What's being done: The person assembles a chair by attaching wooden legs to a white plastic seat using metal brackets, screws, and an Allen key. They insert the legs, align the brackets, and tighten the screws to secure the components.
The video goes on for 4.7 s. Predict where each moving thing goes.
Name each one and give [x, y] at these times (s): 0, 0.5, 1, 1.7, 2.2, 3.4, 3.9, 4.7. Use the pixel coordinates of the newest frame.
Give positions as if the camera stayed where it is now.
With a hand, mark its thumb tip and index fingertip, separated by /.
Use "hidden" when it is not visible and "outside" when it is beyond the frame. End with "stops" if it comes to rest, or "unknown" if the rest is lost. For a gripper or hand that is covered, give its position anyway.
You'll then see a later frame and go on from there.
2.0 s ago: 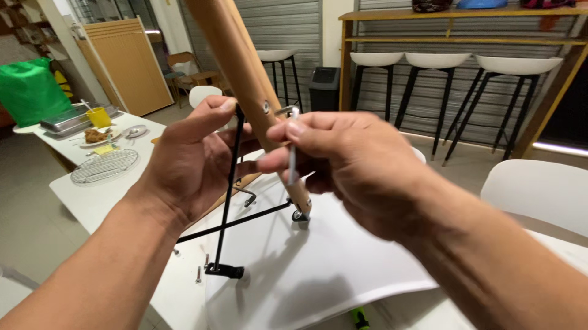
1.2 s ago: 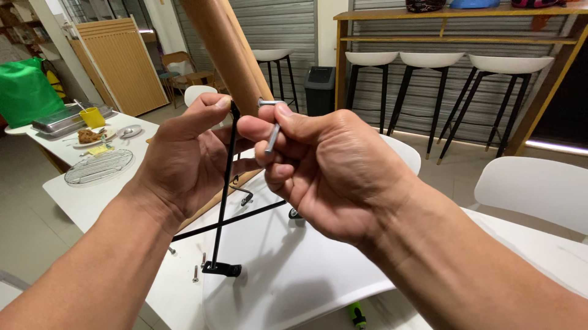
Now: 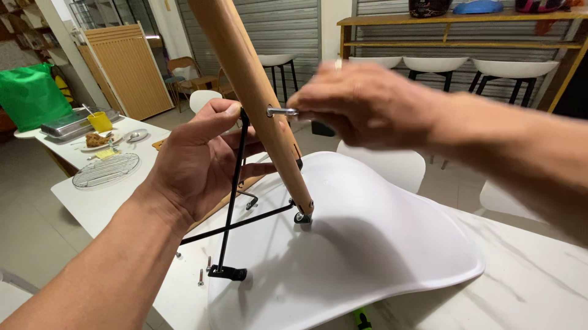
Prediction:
silver Allen key: [290, 112] [308, 124] [289, 130] [269, 121] [289, 111] [289, 94] [265, 53] [299, 121]
left hand: [239, 106]/[252, 105] [238, 103]/[250, 106] [238, 101]/[250, 102] [239, 96]/[239, 98] [239, 103]/[259, 109] [242, 108]/[257, 107] [239, 103]/[254, 106] [241, 104]/[260, 105]
right hand: [302, 116]/[291, 110] [315, 106]/[296, 124] [296, 110]/[280, 122] [292, 108]/[277, 109] [302, 120]/[289, 117] [313, 57]/[286, 83] [262, 70]/[258, 47] [307, 147]/[301, 133]

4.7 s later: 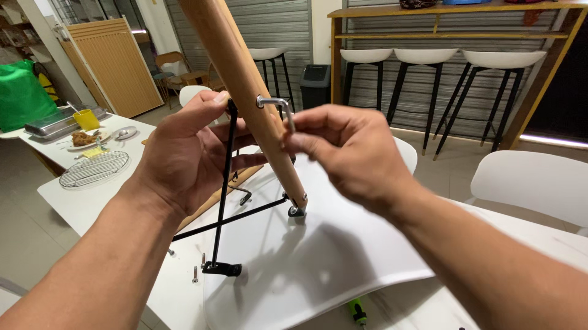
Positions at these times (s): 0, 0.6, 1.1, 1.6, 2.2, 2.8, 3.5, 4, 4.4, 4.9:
silver Allen key: [287, 112] [286, 88] [282, 96] [278, 105] [287, 93] [263, 100] [290, 104] [290, 84] [287, 100] [300, 107]
black metal cross brace: [220, 223] [220, 221] [218, 222] [212, 221] [212, 220] [211, 222] [212, 224] [213, 224] [242, 243] [242, 243]
long silver bolt: [260, 102] [259, 101] [257, 100] [254, 98] [258, 102] [251, 98] [261, 101] [259, 100] [253, 109] [255, 113]
left hand: [225, 96]/[246, 96] [225, 100]/[245, 100] [224, 99]/[239, 97] [221, 90]/[244, 96] [219, 95]/[242, 100] [222, 93]/[236, 102] [221, 100]/[235, 107] [219, 101]/[240, 107] [190, 167]/[194, 174] [216, 217]/[230, 222]
right hand: [296, 138]/[289, 124] [301, 65]/[286, 58] [235, 94]/[223, 76] [298, 158]/[283, 141] [296, 78]/[287, 70] [231, 75]/[222, 63] [315, 137]/[293, 128] [299, 32]/[290, 52] [302, 70]/[286, 75] [317, 90]/[299, 94]

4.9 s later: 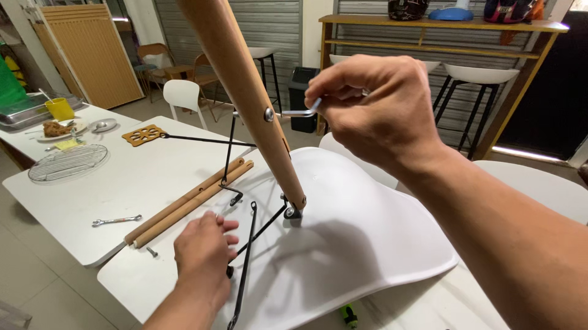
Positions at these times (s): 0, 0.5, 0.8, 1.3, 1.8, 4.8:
silver Allen key: [311, 111] [308, 117] [334, 113] [349, 107] [430, 98] [186, 295]
long silver bolt: [269, 115] [275, 113] [275, 110] [282, 110] [317, 105] hidden
left hand: [211, 215]/[224, 221] [244, 180]/[256, 185] [244, 108]/[246, 112] [266, 93]/[264, 107] [226, 99]/[237, 125] [179, 254]/[182, 242]
right hand: [328, 96]/[311, 98] [322, 111]/[310, 109] [318, 131]/[319, 112] [280, 127]/[278, 103] [330, 118]/[327, 109] [149, 313]/[154, 321]

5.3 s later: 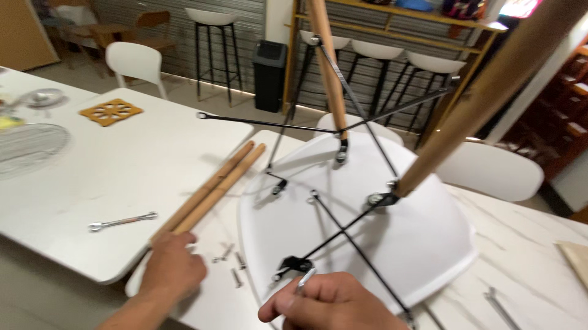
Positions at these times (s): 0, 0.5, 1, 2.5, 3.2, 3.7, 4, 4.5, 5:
silver Allen key: [303, 282] [237, 259] [236, 262] [247, 271] [264, 324] outside outside outside outside
handful of silver screws: [233, 264] [233, 264] [233, 264] [202, 260] hidden hidden hidden hidden [566, 307]
left hand: [196, 258]/[192, 239] [197, 268]/[206, 260] [197, 263]/[209, 252] [204, 246]/[204, 254] [243, 296]/[231, 296] outside [546, 309]/[535, 310] [586, 308]/[574, 291] [576, 302]/[559, 281]
right hand: [279, 298]/[270, 316] [233, 275]/[239, 272] [242, 281]/[246, 281] [227, 291]/[252, 295] outside outside outside outside outside

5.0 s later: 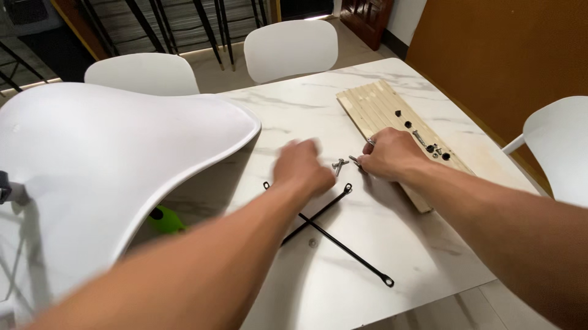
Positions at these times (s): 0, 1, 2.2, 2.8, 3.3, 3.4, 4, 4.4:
silver Allen key: [369, 142] [272, 199] outside outside outside outside [293, 196] [326, 201]
pair of wooden chair legs: outside outside outside outside outside [115, 292] [260, 186] [272, 168]
left hand: [323, 171]/[315, 155] outside/[168, 329] outside outside outside outside [246, 238]/[251, 230] [266, 200]/[254, 191]
right hand: [361, 162]/[367, 160] [256, 227]/[277, 224] outside outside outside outside [265, 198]/[276, 203] [315, 220]/[322, 218]

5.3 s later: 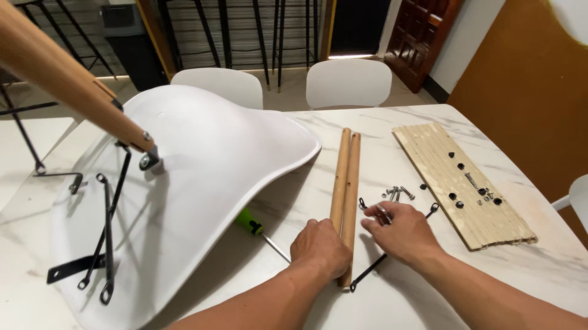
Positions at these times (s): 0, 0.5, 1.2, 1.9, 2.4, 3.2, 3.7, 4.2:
silver Allen key: [383, 215] [336, 219] [270, 186] [180, 141] [182, 135] [168, 136] [164, 136] [161, 142]
black metal cross brace: [108, 220] [108, 220] [108, 220] [115, 212] [97, 209] [102, 213] stops
pair of wooden chair legs: [345, 204] [264, 165] stops
left hand: [346, 254]/[329, 238] [268, 310]/[273, 284] [74, 155]/[84, 147] [119, 147]/[127, 149] [103, 134]/[110, 134] [105, 138]/[114, 139] stops
right hand: [365, 222]/[370, 217] [322, 230]/[328, 225] [185, 170]/[203, 207] [180, 134]/[182, 153] [182, 131]/[181, 148] [167, 130]/[163, 141] [167, 133]/[163, 140] [159, 137]/[158, 146]

